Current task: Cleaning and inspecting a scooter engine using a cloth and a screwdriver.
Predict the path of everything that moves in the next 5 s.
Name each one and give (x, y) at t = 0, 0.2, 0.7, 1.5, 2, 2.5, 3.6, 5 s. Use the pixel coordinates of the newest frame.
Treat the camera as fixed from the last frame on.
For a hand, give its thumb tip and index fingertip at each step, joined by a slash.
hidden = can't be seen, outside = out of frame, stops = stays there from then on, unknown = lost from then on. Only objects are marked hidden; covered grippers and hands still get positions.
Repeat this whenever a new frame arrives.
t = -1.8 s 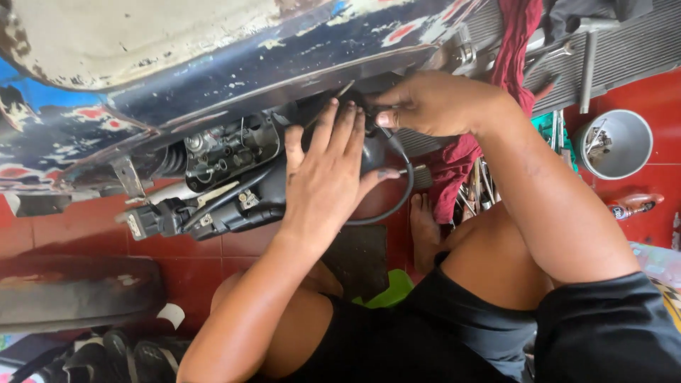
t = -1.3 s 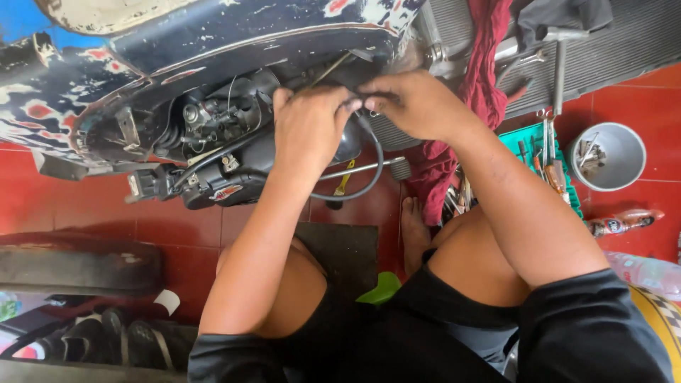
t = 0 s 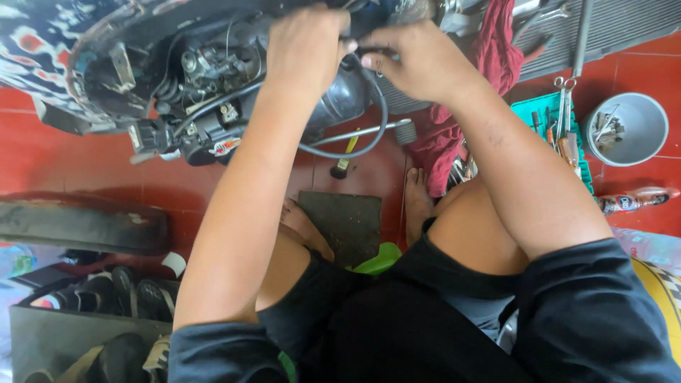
red cloth: (496, 62) (496, 62) (496, 62) (496, 62) (496, 62) (496, 62) (496, 62) (318, 59)
black spark plug cable: (364, 150) (359, 154) (350, 153) (352, 167) (336, 160) (340, 162) (325, 161) (325, 161)
left hand: (344, 47)/(335, 39) (334, 64)/(341, 50) (338, 61)/(338, 64) (299, 165)/(295, 148) (306, 159)/(307, 139) (317, 154)/(319, 134) (336, 141)/(326, 104) (321, 147)/(304, 107)
right hand: (371, 58)/(364, 47) (384, 65)/(361, 53) (375, 80)/(379, 85) (369, 69)/(374, 54) (337, 58)/(349, 55) (336, 64)/(345, 56) (387, 56)/(389, 41) (326, 93)/(319, 73)

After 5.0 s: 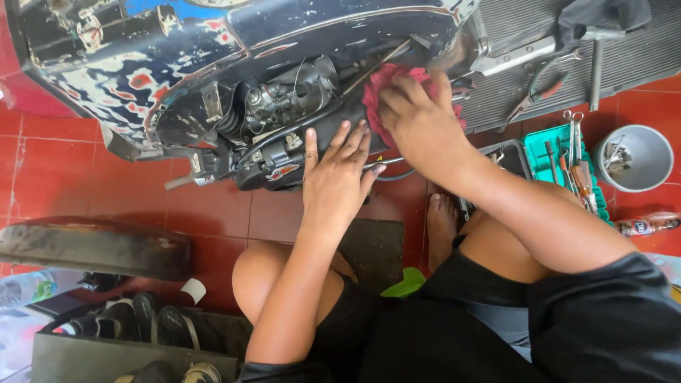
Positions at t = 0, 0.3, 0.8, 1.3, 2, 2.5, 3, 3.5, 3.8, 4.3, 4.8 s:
red cloth: (385, 90) (400, 90) (427, 125) (377, 177) (372, 178) (371, 174) (391, 120) (369, 164) (407, 160) (493, 103) (410, 142)
left hand: (379, 166)/(364, 132) (382, 171)/(366, 129) (397, 170)/(396, 138) (352, 153)/(362, 121) (367, 159)/(354, 122) (348, 151)/(359, 172) (409, 185)/(386, 136) (341, 158)/(342, 148) (371, 165)/(347, 125) (337, 136)/(340, 123) (389, 169)/(381, 145)
right hand: (388, 120)/(381, 103) (408, 152)/(407, 141) (404, 177)/(411, 151) (403, 136)/(408, 103) (391, 152)/(394, 151) (381, 200)/(378, 146) (424, 105)/(416, 77) (389, 140)/(402, 133) (397, 150)/(393, 92) (439, 71)/(450, 62) (395, 162)/(395, 131)

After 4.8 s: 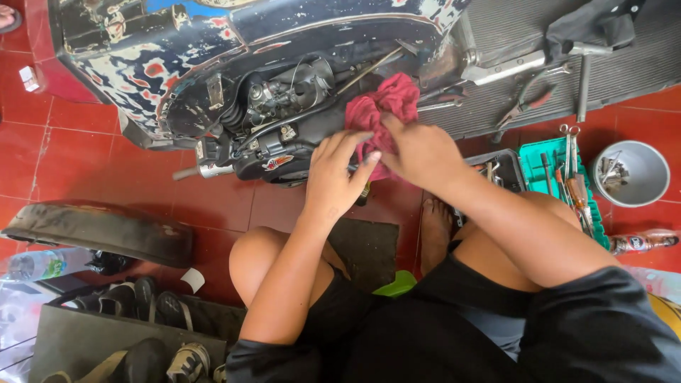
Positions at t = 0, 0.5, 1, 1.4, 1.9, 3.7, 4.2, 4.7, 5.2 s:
red cloth: (381, 119) (376, 174) (343, 136) (349, 60) (271, 135) hidden hidden (506, 86) (465, 81)
left hand: (379, 156)/(373, 134) (386, 177)/(368, 134) (331, 149)/(334, 125) (324, 161)/(319, 126) (247, 156)/(257, 134) (321, 188)/(306, 140) (327, 197)/(311, 151) (336, 195)/(309, 146) (338, 198)/(309, 147)
right hand: (389, 152)/(389, 123) (399, 159)/(393, 158) (417, 144)/(391, 98) (423, 75)/(447, 34) (367, 153)/(351, 116) unknown

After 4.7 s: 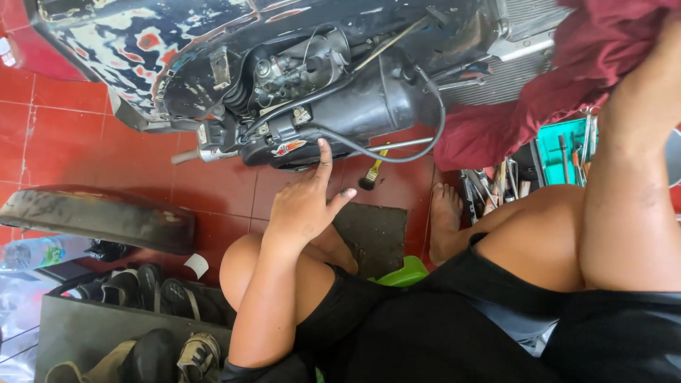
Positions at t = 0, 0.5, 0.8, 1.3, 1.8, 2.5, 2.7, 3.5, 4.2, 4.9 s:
red cloth: (569, 80) (543, 72) (520, 81) (521, 109) (490, 93) (498, 99) (498, 99) (498, 99) (498, 99) (527, 89)
left hand: (349, 193)/(320, 139) (350, 195)/(319, 139) (351, 197)/(322, 141) (349, 201)/(337, 174) (339, 205)/(330, 171) (282, 194)/(271, 182) (276, 201)/(268, 180) (264, 218)/(250, 188) (309, 209)/(295, 194) (342, 189)/(330, 171)
right hand: (672, 25)/(633, 20) (594, 43)/(611, 4) (551, 54)/(560, 22) (534, 40)/outside (479, 93)/(485, 61) (474, 112)/(468, 83) (480, 103)/(477, 76) (478, 67)/(481, 57) (508, 62)/(508, 45) (508, 70)/(525, 64)

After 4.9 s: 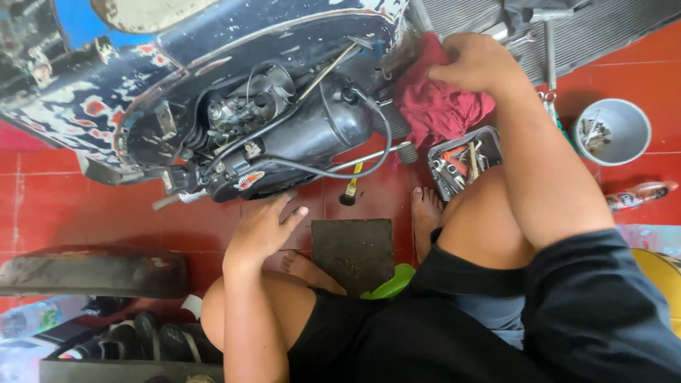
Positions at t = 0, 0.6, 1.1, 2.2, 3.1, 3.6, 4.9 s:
red cloth: (438, 98) (389, 92) (430, 73) (414, 96) stops
left hand: (300, 212)/(290, 196) (314, 206)/(312, 181) (339, 138)/(336, 129) (344, 139)/(334, 133) (329, 172)/(339, 173) (303, 176)/(295, 170) (304, 178)/(279, 165)
right hand: (437, 76)/(453, 67) (345, 147)/(339, 140) (416, 42)/(422, 25) (381, 115)/(366, 113) (373, 126)/(374, 100) (374, 116)/(379, 94) (374, 111)/(367, 86)

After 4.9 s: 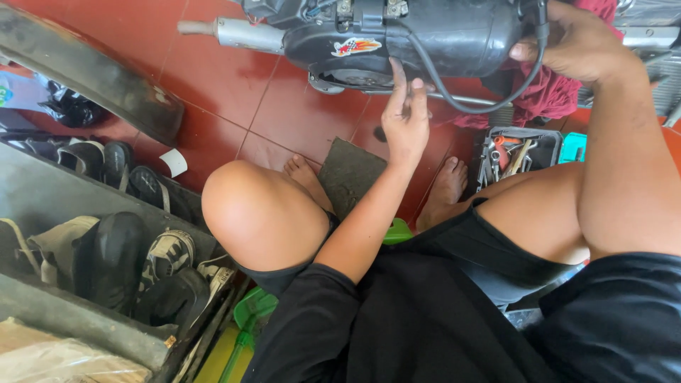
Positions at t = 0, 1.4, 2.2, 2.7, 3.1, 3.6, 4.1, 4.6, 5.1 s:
left hand: (420, 87)/(393, 61) (412, 87)/(386, 61) (417, 89)/(392, 63) (418, 92)/(393, 65) (427, 94)/(394, 63) (409, 93)/(395, 62) (412, 96)/(399, 64) (410, 100)/(401, 72) (410, 97)/(398, 71)
right hand: (521, 57)/(526, 27) (440, 58)/(461, 5) (444, 58)/(461, 7) (444, 60)/(462, 10) (445, 59)/(459, 9) (449, 58)/(462, 10) (449, 66)/(461, 8) stops

